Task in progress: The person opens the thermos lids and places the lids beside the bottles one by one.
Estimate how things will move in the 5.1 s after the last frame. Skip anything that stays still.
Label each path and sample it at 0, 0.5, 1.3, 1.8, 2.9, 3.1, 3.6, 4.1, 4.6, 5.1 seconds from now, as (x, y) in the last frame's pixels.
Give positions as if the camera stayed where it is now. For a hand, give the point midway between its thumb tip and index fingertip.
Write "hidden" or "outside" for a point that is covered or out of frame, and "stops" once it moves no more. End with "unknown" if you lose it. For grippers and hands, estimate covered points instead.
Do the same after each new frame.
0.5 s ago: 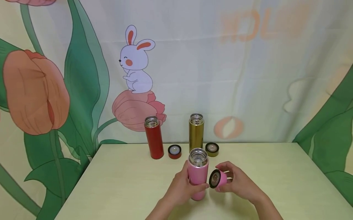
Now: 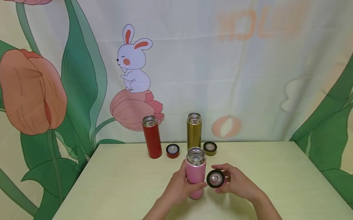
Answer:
pink thermos bottle: (195, 172) (195, 172) (195, 172) (193, 171) (164, 161) (158, 159) (147, 156) (143, 156) stops
pink thermos lid with black rim: (216, 179) (216, 180) (217, 182) (215, 183) (195, 175) (190, 172) (177, 168) (171, 169) stops
left hand: (194, 165) (195, 165) (192, 172) (191, 171) (165, 160) (160, 158) (150, 155) (146, 155) stops
right hand: (206, 171) (206, 173) (207, 175) (205, 176) (188, 167) (183, 164) (171, 161) (166, 162) stops

